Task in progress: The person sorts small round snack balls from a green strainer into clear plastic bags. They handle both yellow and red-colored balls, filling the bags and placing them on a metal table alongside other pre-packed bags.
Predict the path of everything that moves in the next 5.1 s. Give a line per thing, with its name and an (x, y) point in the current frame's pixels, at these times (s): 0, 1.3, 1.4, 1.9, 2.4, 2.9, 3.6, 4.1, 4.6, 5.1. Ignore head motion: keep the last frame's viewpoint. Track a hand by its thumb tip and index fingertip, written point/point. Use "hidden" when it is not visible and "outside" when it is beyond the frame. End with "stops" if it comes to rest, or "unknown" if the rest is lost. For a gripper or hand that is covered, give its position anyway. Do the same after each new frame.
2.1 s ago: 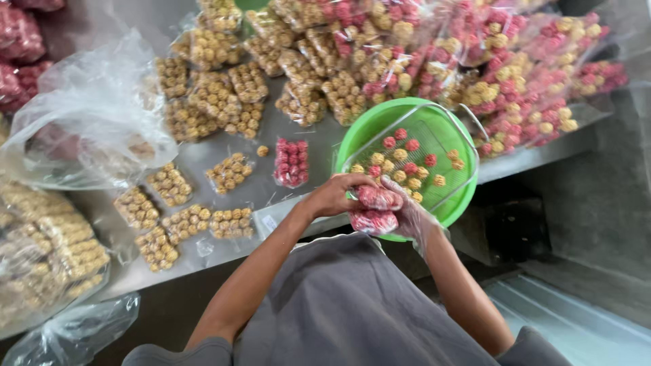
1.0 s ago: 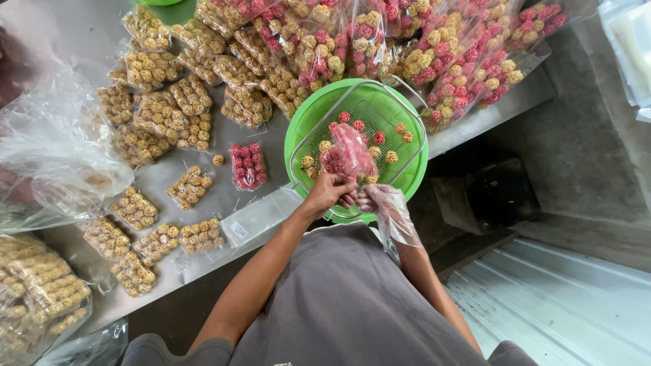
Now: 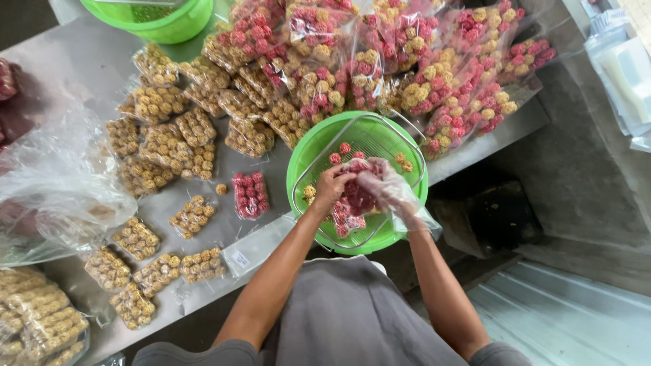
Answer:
small clear packet of red snack balls: (360, 187) (370, 183) (373, 182) (361, 192) (370, 213) (376, 201) (377, 213) (355, 210) (245, 224) (136, 237)
small clear packet of red snack balls: (347, 219) (347, 219) (347, 219) (347, 219) (347, 219) (348, 208) (355, 197) (343, 238) (217, 201) (194, 197)
left hand: (356, 175)/(357, 172) (357, 200)/(360, 196) (358, 205)/(362, 202) (358, 214)/(365, 211) (360, 230)/(370, 224) (348, 211)/(332, 214) (348, 202)/(349, 205) (345, 218)/(342, 222) (240, 210)/(237, 197) (141, 237)/(142, 239)
right hand: (357, 173)/(367, 159) (374, 207)/(370, 207) (368, 203)/(367, 209) (361, 198)/(354, 202) (372, 199)/(367, 200) (379, 189)/(373, 198) (357, 209)/(358, 214) (365, 198)/(362, 200) (342, 200)/(340, 183) (239, 218)/(243, 213)

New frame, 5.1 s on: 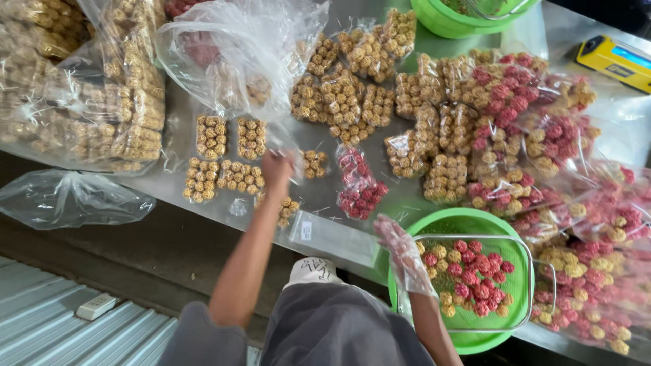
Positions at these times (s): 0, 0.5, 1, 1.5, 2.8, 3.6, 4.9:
stack of flat clear plastic bags: (334, 238) (334, 238) (333, 240) (341, 237) (336, 232) (330, 226) (349, 241)
left hand: (289, 154)/(287, 155) (244, 72)/(222, 59) (311, 217)/(310, 220) (287, 219)/(267, 220) (303, 215)/(301, 213) (301, 197)/(299, 192) (311, 170)/(310, 171)
right hand: (384, 227)/(380, 218) (384, 243)/(379, 242) (387, 255)/(383, 250) (369, 281)/(370, 268) (370, 270)/(369, 271) (356, 259)/(359, 256) (374, 296)/(382, 295)

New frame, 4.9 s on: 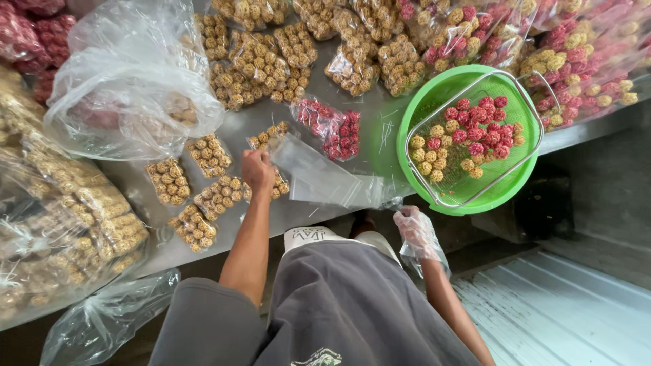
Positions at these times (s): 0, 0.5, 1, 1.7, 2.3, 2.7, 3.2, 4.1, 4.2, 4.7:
clear plastic bag for mixed snack balls: (300, 160) (388, 177) (465, 178) (484, 179) (505, 176) (517, 170) (515, 144) (497, 153) (479, 156) (492, 155)
left hand: (268, 154)/(268, 155) (375, 164)/(378, 156) (447, 160)/(450, 143) (466, 155)/(471, 140) (495, 161)/(492, 156) (500, 151)/(502, 144) (488, 143)/(492, 111) (525, 217)/(553, 197) (499, 193)/(526, 153) (474, 178)/(479, 121)
right hand: (396, 216)/(403, 210) (403, 155)/(399, 147) (474, 157)/(470, 147) (495, 157)/(493, 150) (512, 145)/(516, 135) (520, 137)/(520, 136) (537, 145)/(534, 144) (457, 159)/(453, 146) (468, 163)/(462, 149) (471, 158)/(490, 124)

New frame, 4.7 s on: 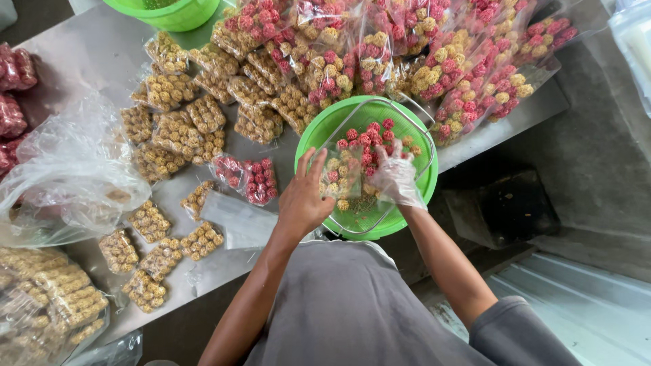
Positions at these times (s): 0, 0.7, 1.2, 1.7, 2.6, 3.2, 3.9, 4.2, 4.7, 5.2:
clear plastic bag for mixed snack balls: (341, 177) (344, 171) (347, 167) (329, 167) (335, 171) (332, 173) (335, 177) (343, 169) (341, 171) (335, 170)
left hand: (329, 200)/(322, 150) (334, 197)/(327, 145) (350, 193)/(329, 142) (313, 184)/(302, 144) (319, 197)/(318, 142) (319, 200)/(317, 146) (347, 209)/(363, 164) (340, 201)/(350, 151) (325, 197)/(324, 146) (332, 200)/(319, 145)
right hand: (368, 178)/(379, 144) (383, 153)/(380, 132) (354, 181)/(354, 144) (358, 211)/(362, 181) (359, 136)/(362, 110) (353, 165)/(353, 149) (336, 196)/(335, 162) (353, 187)/(349, 162) (343, 209)/(346, 176) (351, 186)/(352, 174)

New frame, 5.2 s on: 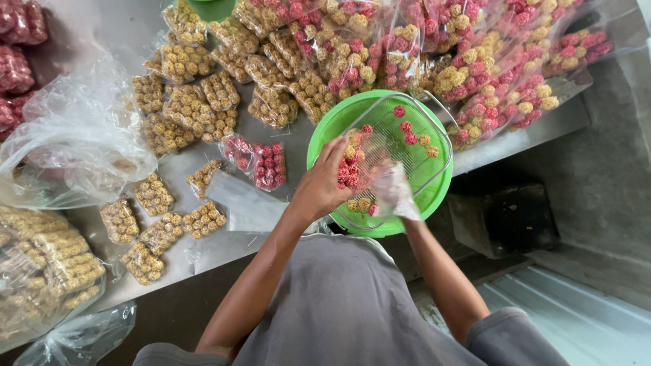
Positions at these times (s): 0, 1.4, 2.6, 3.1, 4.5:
clear plastic bag for mixed snack balls: (357, 163) (360, 163) (365, 143) (379, 156) (376, 156)
left hand: (351, 193)/(343, 136) (351, 186)/(344, 138) (371, 172)/(354, 125) (376, 171)/(371, 131) (349, 169)/(370, 126)
right hand: (368, 181)/(370, 169) (395, 162)/(398, 142) (375, 180)/(374, 175) (373, 140)/(376, 121) (407, 150)/(413, 142)

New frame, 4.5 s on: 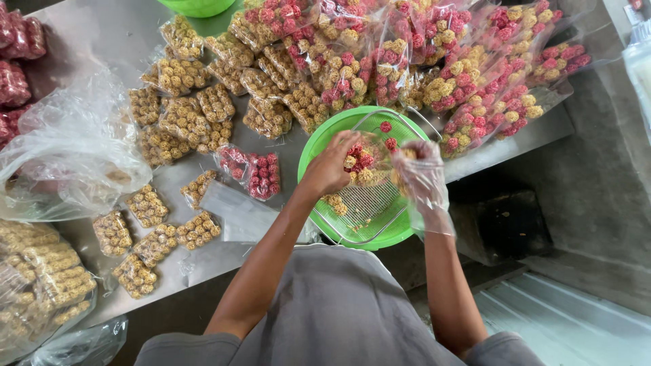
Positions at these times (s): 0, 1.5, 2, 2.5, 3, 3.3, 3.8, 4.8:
left hand: (339, 176)/(357, 134) (341, 183)/(342, 140) (354, 170)/(358, 131) (370, 171)/(371, 132) (357, 173)/(365, 130) (343, 166)/(355, 132) (344, 178)/(358, 142) (326, 145)/(326, 138)
right hand: (394, 156)/(398, 148) (404, 159)/(406, 145) (396, 161)/(399, 157) (323, 208)/(317, 197) (364, 191)/(362, 179) (407, 149)/(401, 149) (333, 226)/(328, 219) (367, 182)/(359, 174)

